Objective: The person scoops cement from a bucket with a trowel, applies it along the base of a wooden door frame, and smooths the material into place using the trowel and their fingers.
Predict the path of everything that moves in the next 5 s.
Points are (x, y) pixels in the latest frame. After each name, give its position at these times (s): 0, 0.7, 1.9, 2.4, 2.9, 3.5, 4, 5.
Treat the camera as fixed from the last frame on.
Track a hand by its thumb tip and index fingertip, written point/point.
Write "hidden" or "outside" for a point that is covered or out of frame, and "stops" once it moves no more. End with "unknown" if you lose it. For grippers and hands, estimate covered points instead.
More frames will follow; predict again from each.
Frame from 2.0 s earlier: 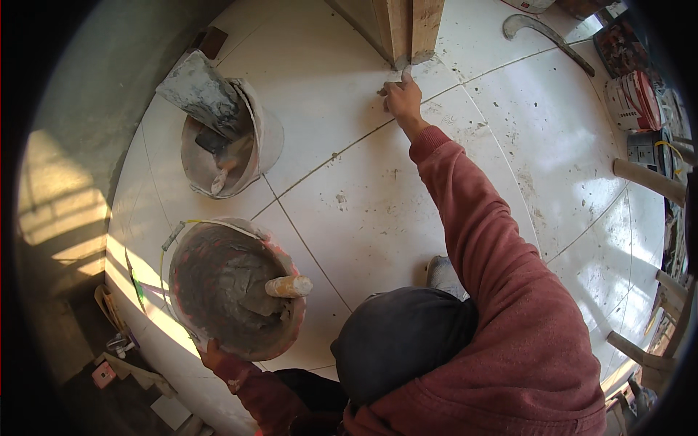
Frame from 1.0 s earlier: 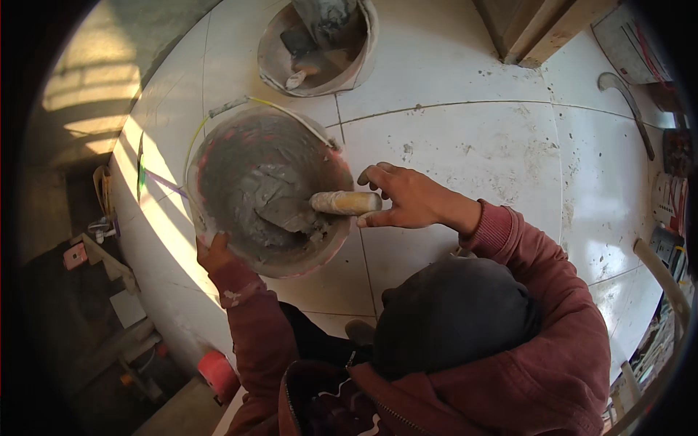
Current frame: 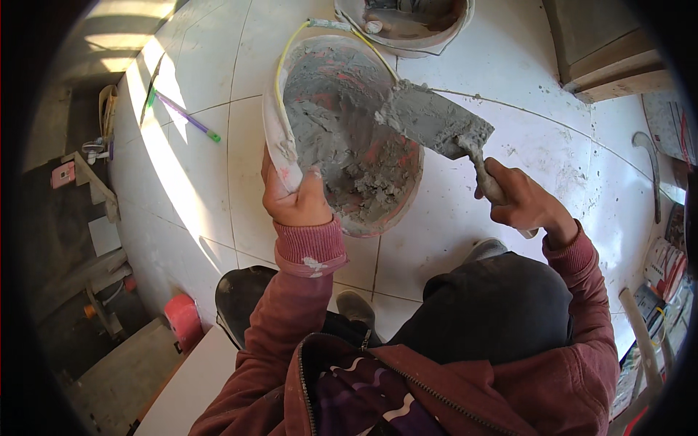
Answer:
cement bucket with yellow handle: (344, 136) (364, 135) (293, 147) (325, 142) (322, 142) (330, 139) (299, 139) (300, 136)
wooden-handled trowel: (464, 144) (481, 147) (442, 198) (488, 171) (484, 176) (486, 165) (597, 154) (606, 130)
left hand: (308, 171)/(278, 138) (363, 187)/(327, 154) (240, 192)/(227, 181) (279, 193)/(248, 166) (271, 196)/(246, 167) (279, 194)/(250, 161) (233, 180)/(209, 156) (276, 196)/(266, 176)
right hand: (487, 207)/(490, 188) (500, 195)/(508, 182) (476, 205)/(462, 224) (506, 216)/(514, 201) (502, 211)/(507, 194) (502, 213)/(508, 196) (591, 188)/(597, 184) (608, 155)/(614, 157)

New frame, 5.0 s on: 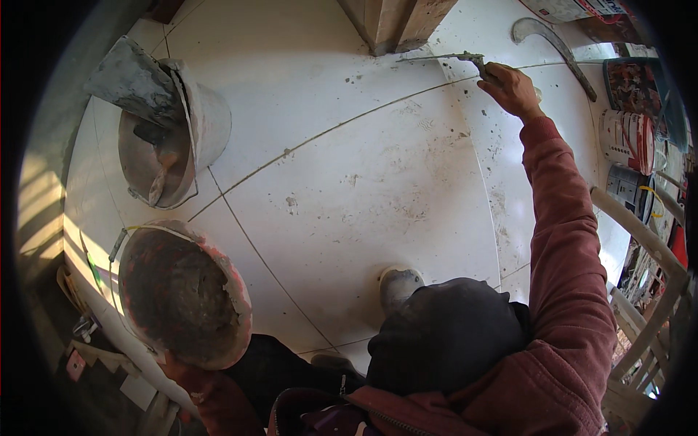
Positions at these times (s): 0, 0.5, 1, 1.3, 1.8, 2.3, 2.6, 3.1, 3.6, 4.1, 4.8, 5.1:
cement bucket with yellow handle: (184, 294) (183, 287) (178, 281) (181, 281) stops
wooden-handled trowel: (460, 58) (466, 59) (459, 62) (458, 51) (430, 117) (433, 102) (456, 50) (480, 40) (364, 152) (359, 149) stops
left hand: (199, 347)/(186, 337) (168, 336)/(160, 329) (154, 325)/(147, 314) (155, 325)/(146, 311) (158, 330)/(150, 316) (162, 333)/(154, 319) (163, 335)/(156, 321) (160, 334)/(155, 322) (152, 327)/(147, 313) stops
right hand: (483, 81)/(492, 77) (487, 82)/(493, 76) (481, 85)/(486, 78) (474, 74)/(479, 68) (443, 156)/(457, 154) (451, 132)/(456, 121) (480, 74)/(482, 63) (497, 66)/(502, 58) (411, 186)/(409, 179) (421, 91)/(401, 62) (404, 81)/(395, 53) (411, 92)/(422, 59)

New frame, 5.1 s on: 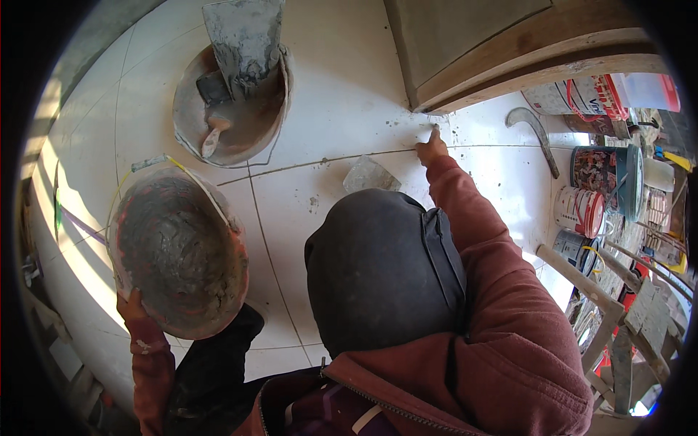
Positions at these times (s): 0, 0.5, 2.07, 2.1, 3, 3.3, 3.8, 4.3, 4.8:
cement bucket with yellow handle: (179, 252) (179, 252) (183, 251) (182, 254) (172, 269) (171, 270) (179, 254) (190, 248) (192, 248)
wooden-handled trowel: (371, 177) (371, 177) (427, 112) (376, 126) (252, 278) (257, 259) (260, 221) (432, 134) (427, 130)
left hand: (136, 289)/(129, 273) (137, 289)/(130, 273) (139, 255)/(138, 239) (141, 257)/(139, 240) (160, 266)/(143, 241) (162, 268)/(143, 243) (155, 269)/(137, 244) (148, 291)/(139, 273) (146, 296)/(140, 278)
right hand: (423, 145)/(438, 123) (419, 121)/(426, 119) (434, 213)/(428, 191) (402, 228)/(393, 204) (251, 303)/(279, 309) (261, 293)/(286, 289) (300, 266)/(293, 240) (424, 161)/(424, 172) (404, 148)/(407, 157)

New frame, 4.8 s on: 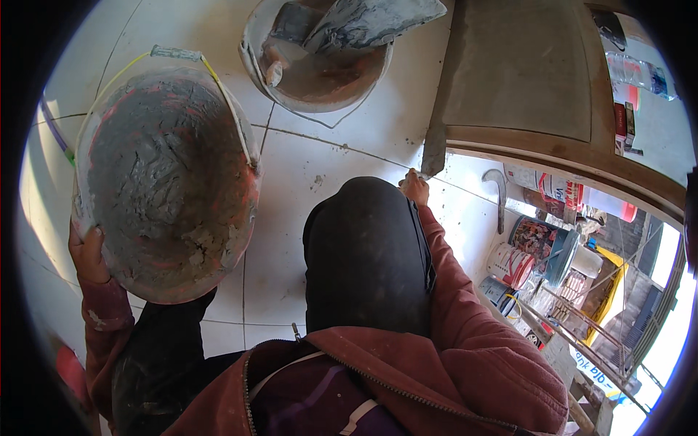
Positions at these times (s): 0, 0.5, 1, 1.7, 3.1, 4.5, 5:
wooden-handled trowel: (432, 161) (428, 157) (432, 157) (428, 153) (437, 161) (451, 167) (446, 177)
right hand: (408, 167)/(404, 175) (404, 163)/(400, 175) (412, 163)/(404, 170) (408, 158)/(402, 170) (410, 168)/(408, 179) (449, 188)/(451, 192) (425, 192)/(424, 200)

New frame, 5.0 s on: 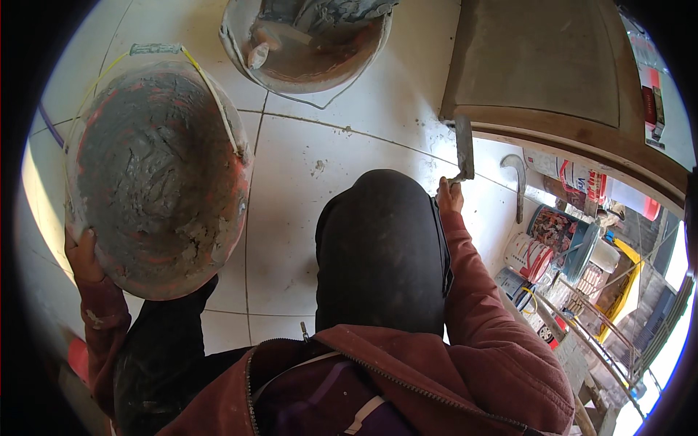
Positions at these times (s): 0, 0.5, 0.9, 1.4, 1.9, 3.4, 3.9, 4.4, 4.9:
wooden-handled trowel: (464, 161) (447, 149) (447, 147) (450, 144) (455, 141) (472, 143) (474, 140) stops
right hand: (441, 177)/(441, 186) (418, 159)/(418, 173) (418, 164)/(419, 169) (417, 154)/(419, 165) (422, 146)/(422, 159) (472, 171)/(484, 166) (473, 168)/(487, 162) (470, 163)/(483, 157) (476, 168)/(491, 160)

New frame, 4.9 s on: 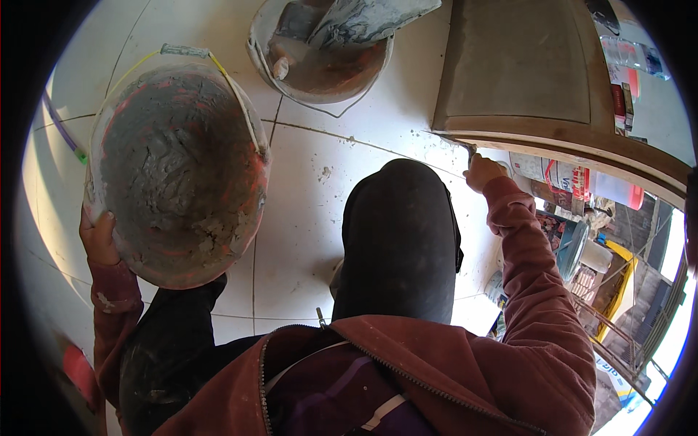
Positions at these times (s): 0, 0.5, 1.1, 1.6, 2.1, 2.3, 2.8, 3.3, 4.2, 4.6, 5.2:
wooden-handled trowel: (464, 145) (456, 144) (455, 149) (455, 154) (432, 154) (434, 154) (434, 163) (450, 153) (355, 163) (223, 182) (223, 182)
right hand: (466, 171)/(478, 164) (457, 170)/(470, 164) (451, 174)/(464, 169) (447, 190)/(457, 189) (407, 173)/(418, 178) (409, 171)/(419, 176) (411, 184)/(422, 188) (448, 183)/(461, 178) (388, 255)/(379, 230) (455, 172)/(461, 154) (447, 160)/(450, 140)

